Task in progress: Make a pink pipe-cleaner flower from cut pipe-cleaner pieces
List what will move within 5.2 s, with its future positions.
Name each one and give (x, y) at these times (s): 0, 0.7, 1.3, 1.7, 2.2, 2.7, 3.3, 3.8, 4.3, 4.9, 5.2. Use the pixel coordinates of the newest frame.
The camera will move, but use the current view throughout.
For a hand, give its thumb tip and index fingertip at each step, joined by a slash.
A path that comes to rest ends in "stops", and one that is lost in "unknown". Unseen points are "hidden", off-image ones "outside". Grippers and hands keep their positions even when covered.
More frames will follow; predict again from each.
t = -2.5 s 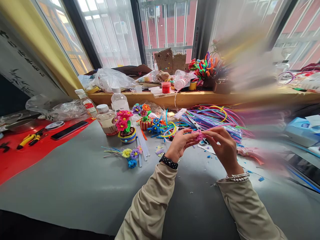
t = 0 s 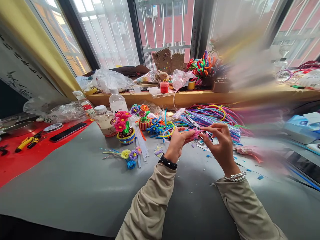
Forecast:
pink pipe-cleaner flower: (196, 133) (195, 135) (195, 132) (198, 133) (199, 132) (200, 134) (198, 133) (197, 134) (200, 134) (184, 124) (191, 127)
left hand: (195, 131)/(185, 128) (195, 131)/(184, 129) (196, 130)/(186, 127) (199, 131)/(189, 128) (198, 130)/(186, 126) (200, 131)/(187, 127) (202, 134)/(189, 129) (201, 133)/(188, 129) (200, 133)/(190, 128) (188, 124)/(177, 118) (189, 124)/(184, 120)
right hand: (203, 135)/(201, 129) (201, 136)/(197, 134) (197, 133)/(198, 134) (200, 134)/(201, 137) (202, 132)/(201, 134) (203, 132)/(201, 135) (201, 133)/(198, 134) (200, 132)/(201, 136) (206, 129)/(204, 129) (221, 125)/(218, 124) (196, 137)/(192, 138)

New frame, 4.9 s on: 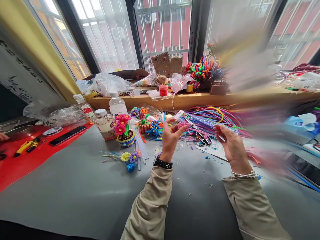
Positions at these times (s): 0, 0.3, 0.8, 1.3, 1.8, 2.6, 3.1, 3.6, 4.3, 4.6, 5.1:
pink pipe-cleaner flower: (183, 126) (190, 129) (189, 127) (198, 134) (197, 138) (196, 138) (193, 137) (193, 134) (178, 125) (168, 124) (162, 116)
left hand: (187, 126)/(176, 121) (188, 126)/(183, 122) (193, 130)/(193, 132) (196, 130)/(197, 134) (202, 140)/(199, 140) (201, 138)/(197, 139) (197, 134)/(194, 135) (196, 133)/(194, 133) (182, 125)/(181, 124) (171, 121)/(171, 120) (163, 118)/(162, 115)
right hand: (220, 127)/(217, 126) (195, 139)/(192, 140) (197, 135)/(192, 138) (202, 133)/(200, 136) (200, 134)/(199, 135) (197, 134)/(198, 140) (196, 133)/(197, 139) (198, 132)/(197, 140) (194, 140)/(196, 143) (188, 139)/(189, 143) (221, 125)/(222, 127)

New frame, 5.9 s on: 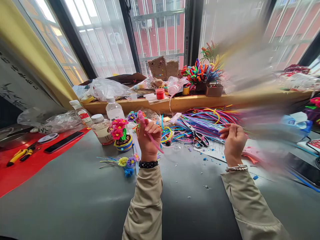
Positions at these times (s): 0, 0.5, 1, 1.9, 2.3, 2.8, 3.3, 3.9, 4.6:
pink pipe-cleaner flower: (142, 118) (143, 118) (135, 117) (170, 149) (189, 177) (176, 167) (174, 167) (172, 167) (169, 166)
large black-handled scissors: (195, 134) (195, 134) (195, 134) (195, 134) (195, 134) (195, 134) (195, 134) (194, 132) (201, 123)
left hand: (141, 120)/(146, 122) (144, 120)/(150, 125) (137, 123)/(140, 135) (171, 154)/(171, 160) (181, 180)/(184, 175) (168, 170)/(169, 168) (169, 170)/(168, 167) (168, 170)/(168, 164) (167, 169)/(166, 162)
right hand: (236, 124)/(227, 126) (174, 164)/(181, 169) (209, 167)/(215, 170) (218, 160)/(221, 163) (217, 168)/(216, 170) (196, 183)/(197, 163) (194, 165)/(193, 157) (199, 140)/(200, 138) (202, 130)/(202, 133)

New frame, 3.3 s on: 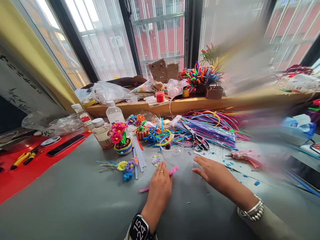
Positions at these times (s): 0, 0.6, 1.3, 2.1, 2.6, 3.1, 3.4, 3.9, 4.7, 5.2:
pink pipe-cleaner flower: (174, 171) (172, 171) (169, 170) (169, 170) (171, 168) (174, 154) (177, 135) (182, 132) (177, 130) (177, 130)
large black-handled scissors: (195, 137) (194, 135) (201, 125) (203, 130) stops
small metal thread snips: hidden hidden hidden hidden hidden hidden (203, 136) (201, 137) (192, 131) (192, 133)
left hand: (169, 174)/(168, 171) (168, 174)/(167, 168) (167, 173)/(165, 166) (170, 174)/(166, 167) (170, 171)/(169, 165) (179, 162)/(180, 153) (190, 145)/(187, 146) (199, 139)/(191, 142) (192, 135)/(191, 137) (192, 136)/(190, 138)
right hand: (194, 169)/(193, 161) (199, 143)/(201, 141) (202, 133)/(202, 136) (203, 140)/(203, 140) (204, 148)/(202, 148) (201, 148)/(200, 147) (202, 136)/(201, 138) (204, 132)/(202, 135) (193, 137)/(191, 137) (197, 136)/(195, 137)

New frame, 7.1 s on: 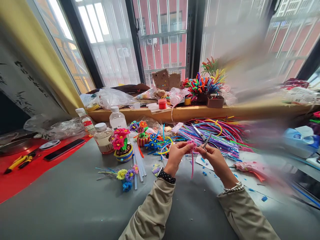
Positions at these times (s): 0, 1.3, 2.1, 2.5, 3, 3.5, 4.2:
pink pipe-cleaner flower: (191, 145) (186, 144) (185, 142) (186, 142) (188, 144) stops
small metal thread snips: (206, 143) (194, 157) (194, 156) (195, 154) (193, 156) (193, 156) (195, 152)
left hand: (194, 144)/(194, 144) (189, 141)/(187, 143) (187, 140)/(185, 141) (187, 140)/(185, 140) (188, 140)/(185, 143) stops
right hand: (197, 148)/(198, 154) (192, 161)/(193, 172) (189, 161)/(199, 173) (192, 160)/(196, 171) (194, 160)/(192, 172) (193, 160)/(192, 173) (192, 157)/(195, 171)

